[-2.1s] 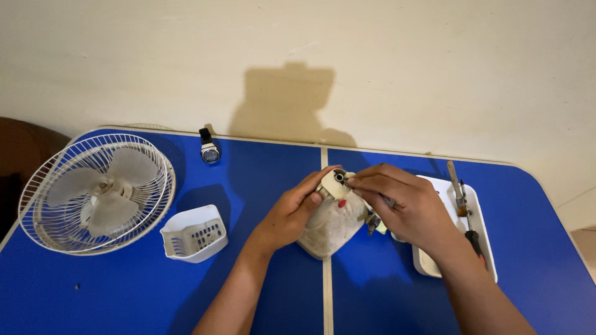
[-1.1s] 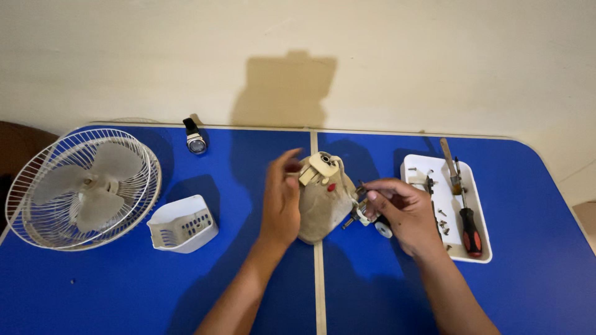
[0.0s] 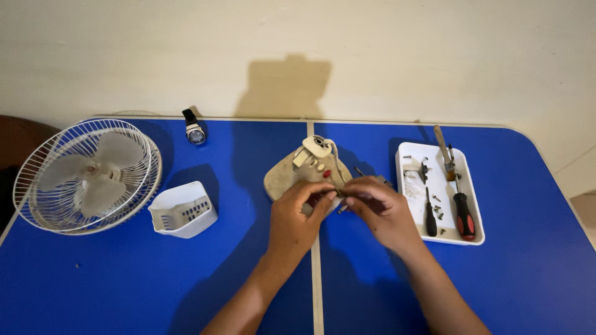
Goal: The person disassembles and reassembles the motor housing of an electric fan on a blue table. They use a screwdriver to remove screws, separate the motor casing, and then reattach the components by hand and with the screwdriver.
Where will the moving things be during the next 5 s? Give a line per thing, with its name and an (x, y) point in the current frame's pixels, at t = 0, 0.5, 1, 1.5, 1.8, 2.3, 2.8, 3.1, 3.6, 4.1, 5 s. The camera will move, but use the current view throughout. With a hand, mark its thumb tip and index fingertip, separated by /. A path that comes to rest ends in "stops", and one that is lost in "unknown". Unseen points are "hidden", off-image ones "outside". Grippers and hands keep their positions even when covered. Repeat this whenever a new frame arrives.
beige fan base with red button: (305, 181) (318, 188) (316, 187) (315, 189) (315, 189) (313, 189) (315, 190) (311, 189) (306, 180) stops
fan motor with gearbox: (372, 189) (367, 196) (386, 186) (387, 153) (365, 150) (350, 150) (353, 149) (357, 157) (370, 175) (376, 183) (370, 183)
curved metal link arm: (337, 193) (308, 192) (297, 192) (294, 194) (295, 192) (293, 193) (293, 192) (294, 190) (310, 194) (317, 201) (321, 195)
left hand: (334, 195)/(331, 186) (300, 177)/(302, 152) (284, 184)/(302, 144) (289, 184)/(298, 150) (289, 187)/(296, 153) (291, 190)/(297, 155) (290, 188)/(300, 155) (291, 184)/(296, 155) (311, 198)/(317, 173) (317, 202)/(320, 181) (321, 199)/(323, 177)
right hand: (347, 203)/(342, 192) (360, 216)/(360, 180) (376, 203)/(383, 169) (366, 168)/(388, 131) (348, 164)/(366, 126) (334, 165)/(348, 127) (338, 165)/(352, 127) (340, 174)/(355, 137) (355, 193)/(371, 158) (360, 198)/(377, 166) (356, 200)/(369, 167)

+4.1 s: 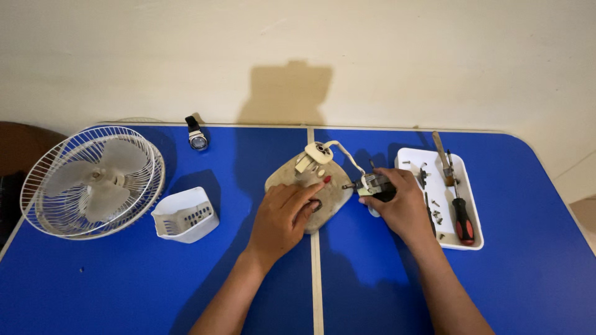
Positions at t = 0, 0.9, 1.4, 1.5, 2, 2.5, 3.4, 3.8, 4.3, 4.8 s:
curved metal link arm: (318, 204) (321, 198) (325, 190) (325, 190) (332, 170) (339, 159) (336, 152) (333, 150) stops
left hand: (317, 205)/(320, 184) (321, 202)/(323, 181) (325, 193)/(318, 171) (325, 192)/(317, 172) (326, 178)/(319, 160) (318, 174)/(313, 145) (322, 168)/(316, 138) (321, 169)/(315, 137) (321, 168)/(317, 136) (321, 168)/(318, 143)
right hand: (359, 201)/(376, 170) (356, 203)/(368, 171) (331, 202)/(333, 186) (331, 198)/(334, 183) (344, 182)/(337, 170) (363, 163)/(346, 156) (356, 157)/(342, 150) (353, 155)/(340, 149) (354, 162)/(336, 150) (351, 164)/(335, 151)

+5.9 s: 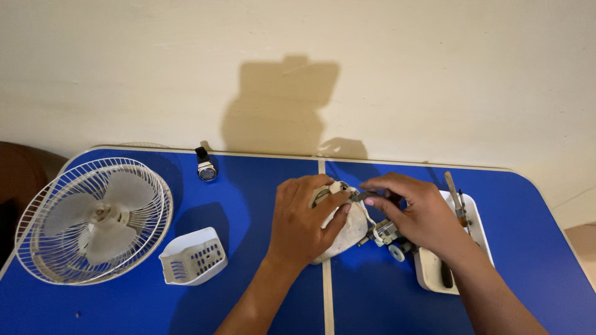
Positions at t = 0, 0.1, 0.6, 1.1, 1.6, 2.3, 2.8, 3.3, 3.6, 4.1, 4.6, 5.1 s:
curved metal link arm: (361, 196) (361, 197) (360, 199) (357, 196) (359, 196) (359, 196) (351, 192) (348, 194) (353, 190) (341, 194) stops
left hand: (347, 206)/(344, 195) (347, 206)/(344, 195) (347, 208)/(345, 193) (347, 205)/(347, 187) (352, 200)/(349, 193) (354, 195)/(346, 189) (342, 203)/(344, 190) (340, 203)/(341, 192) (335, 203)/(338, 191) (333, 202)/(340, 187) (330, 188)/(332, 180) (325, 185)/(332, 182)
right hand: (367, 205)/(364, 188) (367, 205)/(364, 192) (376, 231)/(368, 199) (372, 234)/(362, 199) (375, 225)/(365, 198) (374, 206)/(367, 193) (362, 192)/(363, 183) (357, 201)/(351, 186) (362, 188)/(367, 180) (346, 194)/(350, 183) (352, 203)/(350, 183) (353, 204)/(353, 194)

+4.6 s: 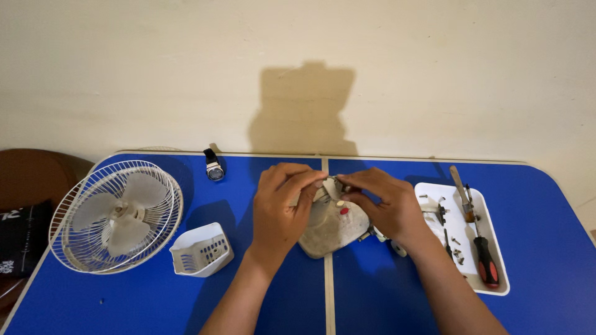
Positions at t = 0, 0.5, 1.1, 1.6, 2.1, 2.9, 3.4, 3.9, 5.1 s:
curved metal link arm: (332, 186) (334, 184) (333, 179) (338, 173) (327, 171) (326, 173) (326, 173) (326, 172) (321, 177)
left hand: (320, 182)/(320, 175) (316, 180)/(322, 177) (317, 176)/(320, 167) (322, 191)/(332, 177) (326, 190)/(336, 172) (331, 194)/(340, 178) (331, 195)/(339, 179) (330, 196)/(338, 178) (330, 199)/(339, 183)
right hand: (347, 197)/(343, 177) (349, 198)/(348, 189) (346, 200)/(345, 190) (348, 205)/(346, 192) (348, 201)/(343, 190) (351, 206)/(348, 196) (352, 202)/(349, 192) (349, 199)/(346, 190) (345, 203)/(345, 200)

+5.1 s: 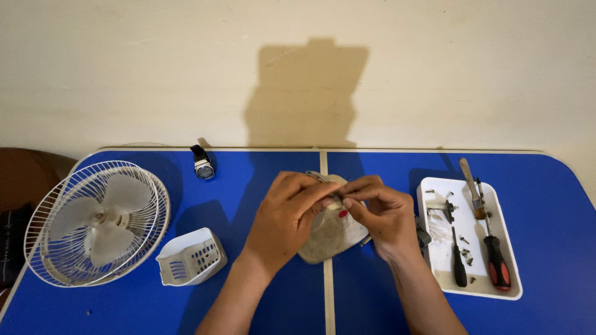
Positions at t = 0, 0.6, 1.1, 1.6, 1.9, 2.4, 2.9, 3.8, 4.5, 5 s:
left hand: (327, 202)/(336, 184) (324, 200)/(335, 184) (325, 203)/(332, 187) (324, 201)/(332, 188) (322, 200)/(331, 186) (320, 197)/(329, 184) (319, 197)/(330, 184) (325, 208)/(324, 186) (340, 210)/(336, 192) (339, 207)/(339, 192)
right hand: (344, 204)/(345, 201) (337, 212)/(344, 201) (338, 204)/(341, 205) (335, 204)/(340, 207) (341, 204)/(340, 204) (338, 206)/(338, 206) (341, 203)/(341, 205) (366, 195)/(361, 186) (355, 208)/(351, 198) (356, 209)/(352, 199)

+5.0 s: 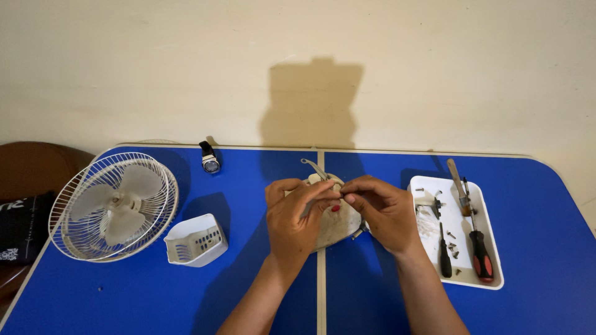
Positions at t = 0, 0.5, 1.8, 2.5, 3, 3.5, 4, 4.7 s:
beige fan base with red button: (330, 215) (330, 215) (310, 211) (306, 215) stops
left hand: (330, 195)/(329, 180) (330, 200)/(324, 186) (316, 202)/(303, 175) stops
right hand: (347, 199)/(344, 191) (347, 199)/(345, 190) (341, 187)/(335, 182) (338, 189)/(338, 180) (337, 188)/(335, 178) (336, 189)/(333, 180) stops

